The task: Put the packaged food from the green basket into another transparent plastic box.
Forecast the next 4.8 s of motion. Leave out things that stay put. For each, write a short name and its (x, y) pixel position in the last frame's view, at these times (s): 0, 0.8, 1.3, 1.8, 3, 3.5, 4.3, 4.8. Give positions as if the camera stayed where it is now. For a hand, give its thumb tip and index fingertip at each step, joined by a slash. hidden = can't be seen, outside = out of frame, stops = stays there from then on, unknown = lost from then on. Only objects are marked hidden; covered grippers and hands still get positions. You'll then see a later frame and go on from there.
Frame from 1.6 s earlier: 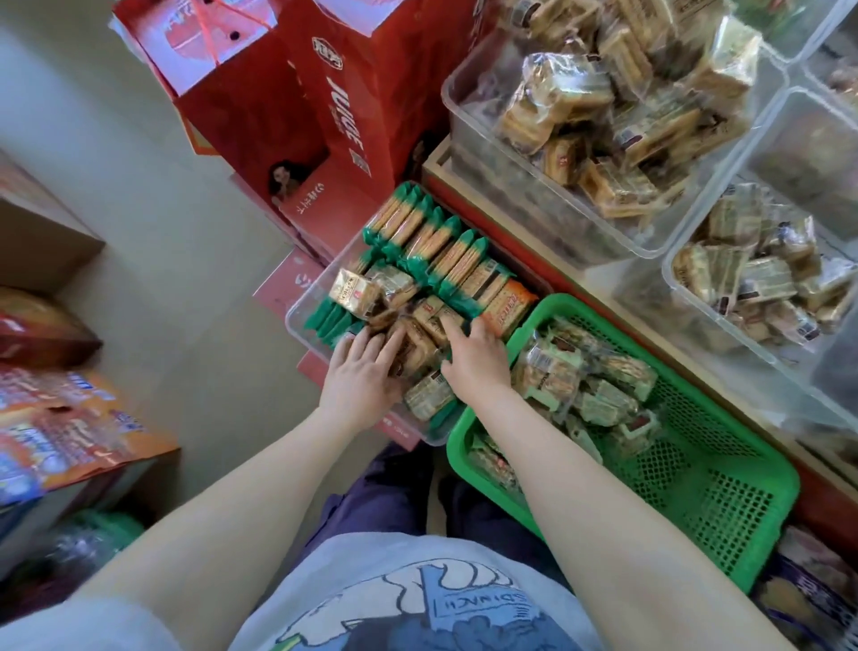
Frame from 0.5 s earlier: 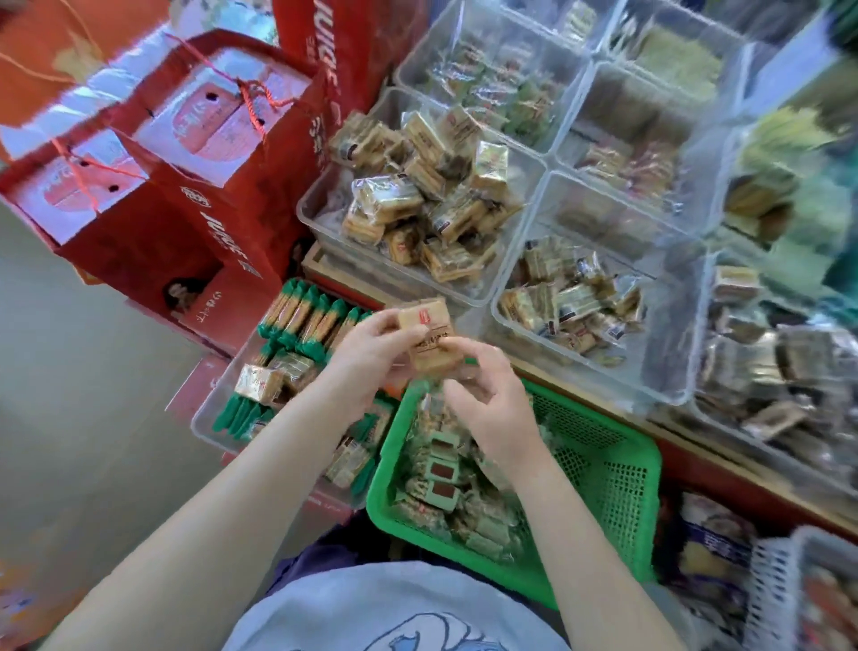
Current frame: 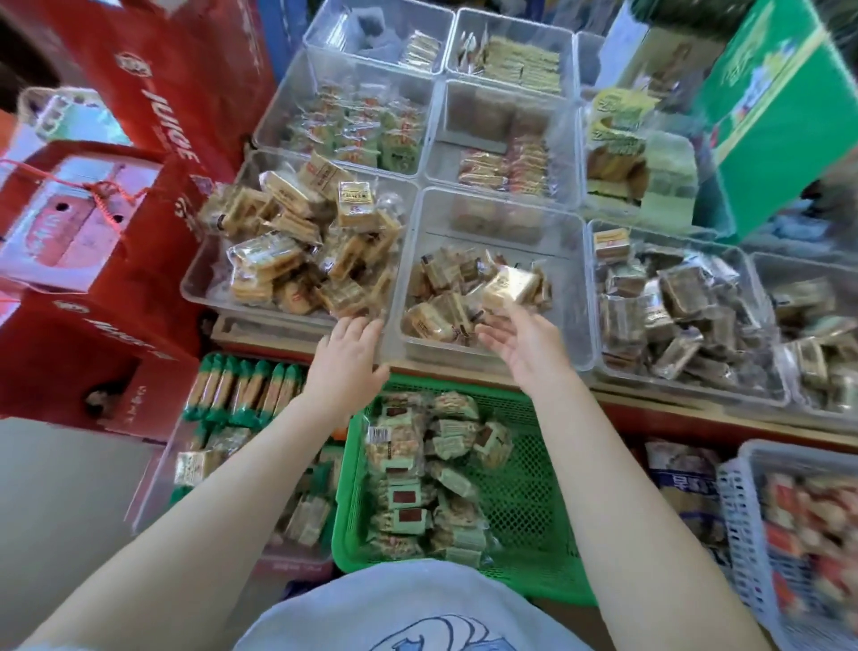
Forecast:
clear-wrapped cracker packet: hidden hidden (249, 508) (300, 454) (508, 252) stops
clear-wrapped cracker packet: hidden (270, 484) (270, 484) hidden (267, 481) (276, 475) (459, 304) (459, 304)
clear-wrapped cracker packet: hidden hidden hidden hidden hidden hidden (274, 456) (277, 432)
left hand: (383, 357)/(376, 315) (257, 529)/(245, 488) (241, 517)/(229, 506) (231, 443)/(266, 445) (262, 517)/(252, 515) (263, 452)/(281, 457) (278, 495)/(290, 453) (276, 418)/(272, 419)
right hand: (501, 310)/(496, 314) (326, 495)/(329, 509) (316, 489)/(311, 503) (287, 445)/(284, 456) (336, 480)/(333, 490) (291, 491)/(268, 441) (413, 360)/(400, 361) (325, 430)/(315, 454)

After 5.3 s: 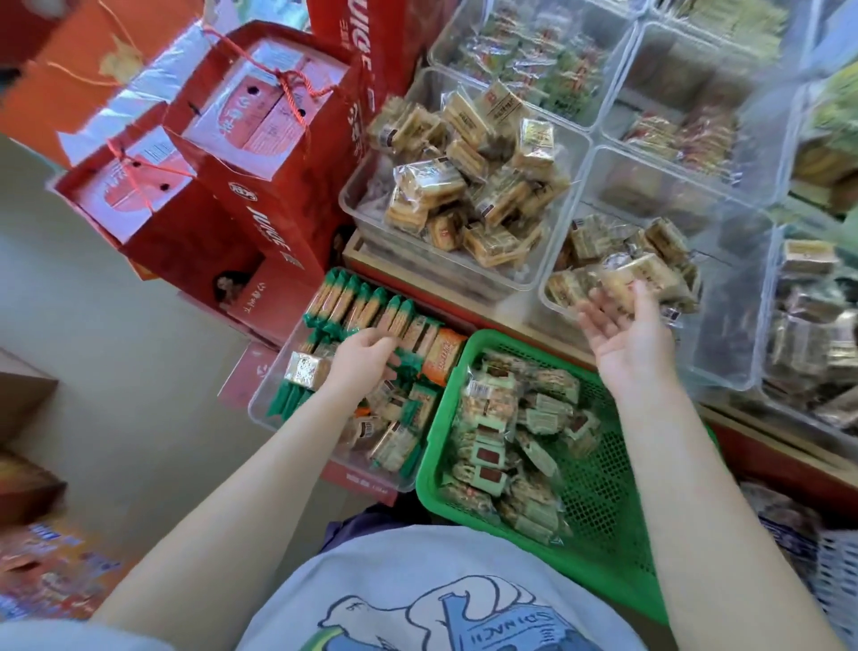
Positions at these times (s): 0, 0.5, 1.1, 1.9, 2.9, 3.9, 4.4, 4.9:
clear-wrapped cracker packet: (394, 447) (398, 436) (386, 398) (635, 291) (615, 289) stops
clear-wrapped cracker packet: (307, 370) (307, 370) (307, 370) (307, 370) (302, 378) (619, 218) stops
clear-wrapped cracker packet: (339, 359) (339, 359) (339, 359) (339, 359) (339, 359) (339, 359) (342, 357) (386, 381)
left hand: (387, 339)/(397, 340) (387, 453)/(384, 434) (378, 390)/(393, 395) (383, 362)/(382, 363) (314, 367)/(310, 373) (361, 391)/(361, 381) (333, 370)/(325, 346) (371, 354)/(380, 360)
right hand: (634, 284)/(611, 287) (464, 375)/(453, 380) (454, 403)/(441, 401) (637, 293)/(617, 297) (334, 394)/(350, 353) (537, 314)/(526, 306) (383, 407)/(379, 412) (383, 364)/(383, 385)

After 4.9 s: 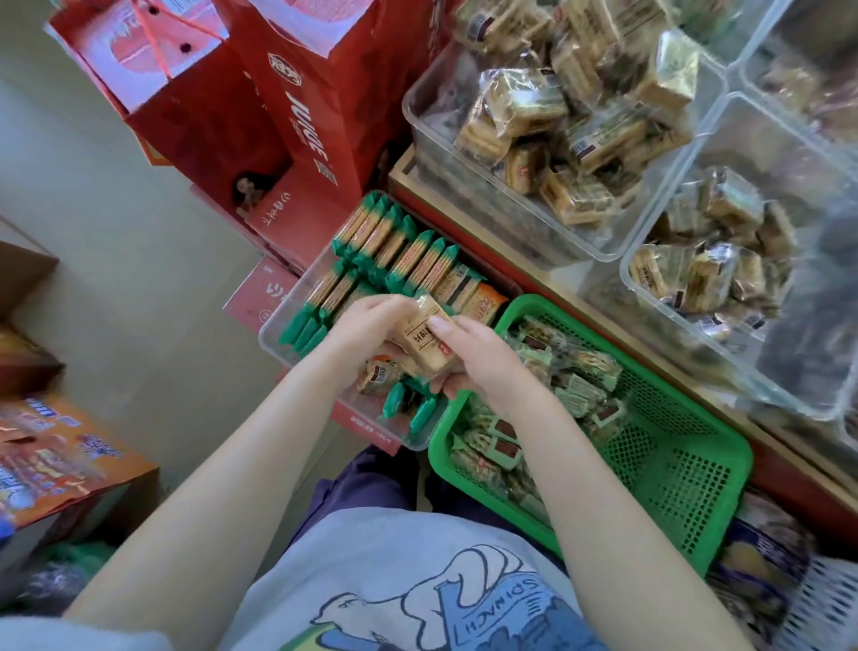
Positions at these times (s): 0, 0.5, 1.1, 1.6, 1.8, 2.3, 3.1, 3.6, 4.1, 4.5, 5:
clear-wrapped cracker packet: (426, 336) (720, 243) (707, 208) stops
clear-wrapped cracker packet: hidden hidden (372, 318) (428, 344) (457, 350) (754, 260) (752, 250) stops
clear-wrapped cracker packet: hidden hidden hidden hidden hidden hidden (377, 352) (364, 345) (477, 313) (737, 253) (727, 302)
left hand: (417, 303)/(425, 311) (445, 297)/(455, 314) (371, 335)/(368, 294) (424, 328)/(434, 342) (473, 303)/(469, 345) (431, 291)/(429, 297) (382, 382)/(384, 353) (357, 338)/(342, 327) (360, 266)/(392, 304) (420, 285)/(434, 303) (415, 356)/(403, 313)
right hand: (430, 318)/(424, 340) (709, 253)/(692, 253) (424, 360)/(422, 370) (455, 332)/(456, 318) (478, 353)/(478, 357) (776, 278)/(748, 287) (468, 370)/(458, 374) (467, 362)/(454, 367) (493, 311)/(455, 322) (744, 255)/(702, 252) (438, 359)/(431, 342)

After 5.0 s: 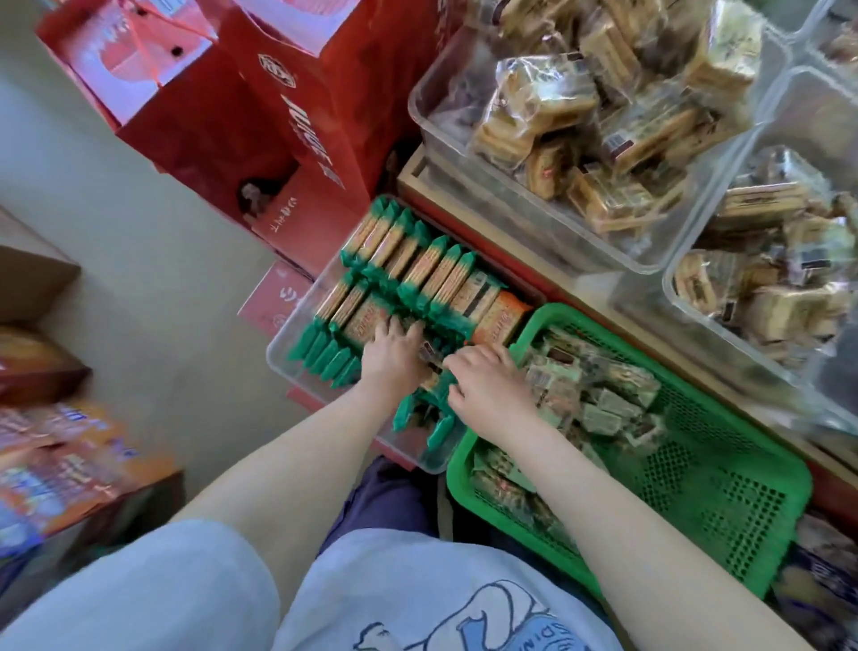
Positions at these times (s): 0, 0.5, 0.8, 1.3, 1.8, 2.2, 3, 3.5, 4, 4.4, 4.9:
clear-wrapped cracker packet: (426, 352) (376, 346) (419, 350) (714, 341) (857, 329) outside outside outside outside outside hidden
clear-wrapped cracker packet: hidden hidden hidden hidden (626, 202) (626, 202) (616, 196) (699, 215) (833, 282) (819, 328) outside
left hand: (428, 371)/(414, 324) (352, 340)/(380, 334) (406, 321)/(420, 329) (579, 269)/(580, 279) (586, 298)/(630, 217) (591, 290)/(633, 212) (577, 243)/(601, 156) (591, 249)/(610, 173) outside/(831, 222) (850, 287)/(834, 247) (685, 306)/(697, 242)
right hand: (452, 378)/(445, 358) (457, 390)/(457, 398) (474, 333)/(459, 342) (735, 332)/(689, 358) outside (778, 307)/(752, 310) (602, 205)/(643, 178) (738, 231)/(736, 235) outside/(759, 285) (822, 335)/(769, 321) outside

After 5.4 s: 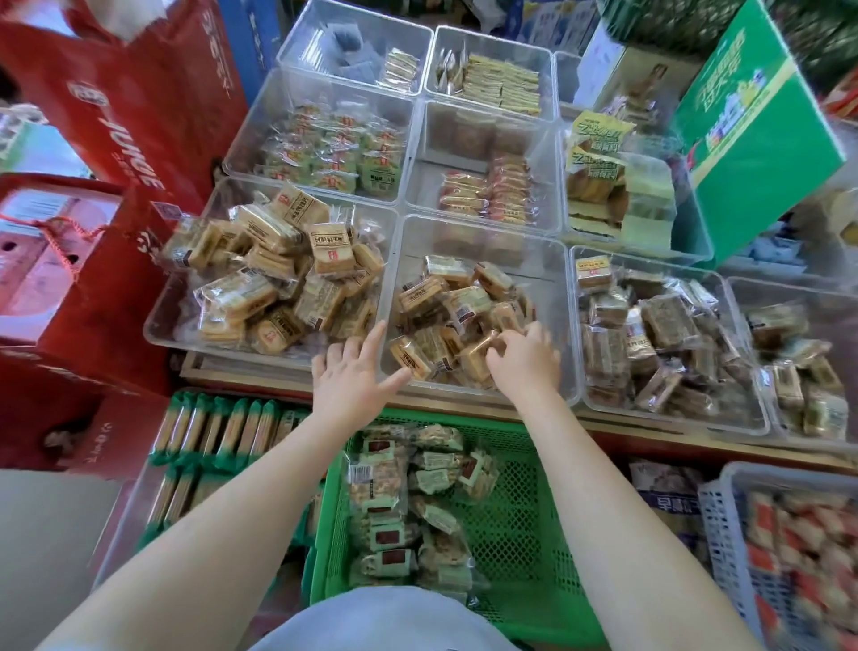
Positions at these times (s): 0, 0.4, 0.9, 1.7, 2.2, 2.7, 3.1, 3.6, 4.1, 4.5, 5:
clear-wrapped cracker packet: (331, 248) (331, 248) (331, 248) (327, 241) (448, 254) (422, 274) (422, 274) (422, 274) (422, 274) hidden hidden
clear-wrapped cracker packet: hidden hidden hidden hidden (360, 275) (348, 272) (379, 251) (464, 293) (464, 284) stops
clear-wrapped cracker packet: hidden hidden hidden hidden (317, 297) (317, 297) (317, 297) (317, 297) (323, 293) (372, 270) (428, 262)
left hand: (408, 364)/(379, 317) (411, 364)/(380, 315) (411, 364)/(381, 315) (275, 316)/(260, 267) (290, 330)/(269, 279) (293, 324)/(270, 279) (264, 300)/(231, 269) (238, 281)/(216, 274) (238, 282)/(213, 266) stops
right hand: (499, 343)/(507, 331) (462, 298)/(475, 286) (434, 357)/(429, 324) (320, 259)/(314, 238) (461, 260)/(451, 241) (362, 297)/(348, 252) (375, 260)/(377, 248) (455, 308)/(468, 292) (314, 337)/(313, 295) (391, 259)/(376, 268) (394, 254)/(415, 242)

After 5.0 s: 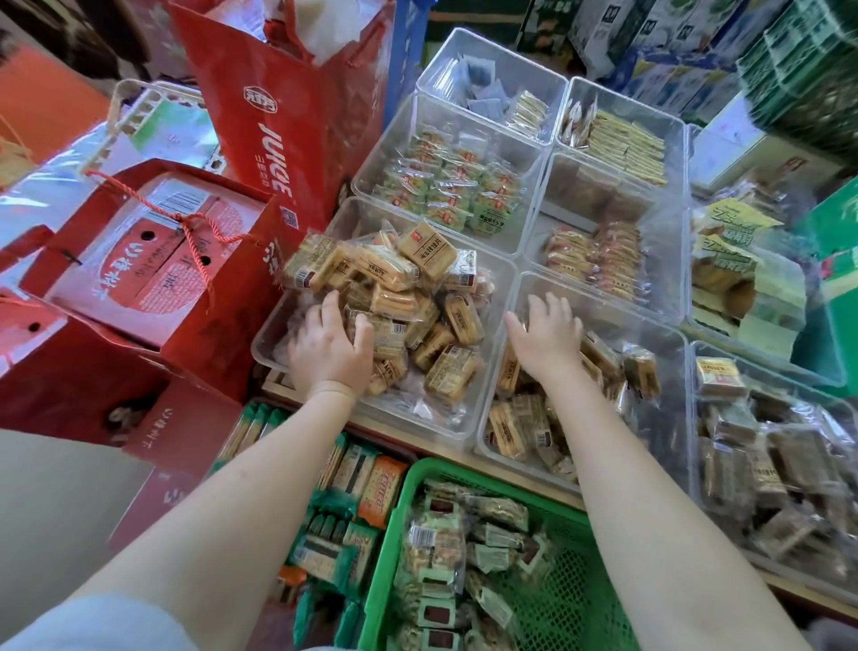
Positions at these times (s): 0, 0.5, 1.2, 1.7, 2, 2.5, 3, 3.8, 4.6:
clear-wrapped cracker packet: (463, 318) (453, 316) (523, 420) (525, 425) (526, 428) hidden hidden hidden hidden
clear-wrapped cracker packet: (452, 373) (452, 373) (452, 373) (443, 371) (573, 373) (567, 383) stops
clear-wrapped cracker packet: (386, 334) (386, 334) (386, 334) (386, 334) (386, 334) (386, 334) (386, 335) (548, 417) (541, 425)
clear-wrapped cracker packet: hidden hidden hidden (377, 375) (377, 375) (377, 375) (377, 375) (377, 375) (365, 356)
left hand: (355, 314)/(329, 292) (380, 319)/(330, 287) (393, 359)/(325, 301) (380, 400)/(319, 315) (379, 397)/(320, 315) (382, 399)/(322, 315) (379, 396)/(322, 314) (382, 400)/(323, 315) (357, 373)/(357, 331)
right hand: (511, 314)/(530, 302) (441, 326)/(465, 314) (515, 419)/(538, 388) (439, 389)/(450, 345) (552, 380)/(583, 363) (455, 363)/(456, 337) (383, 364)/(407, 336) (561, 443)/(575, 404) (375, 387)/(377, 318)

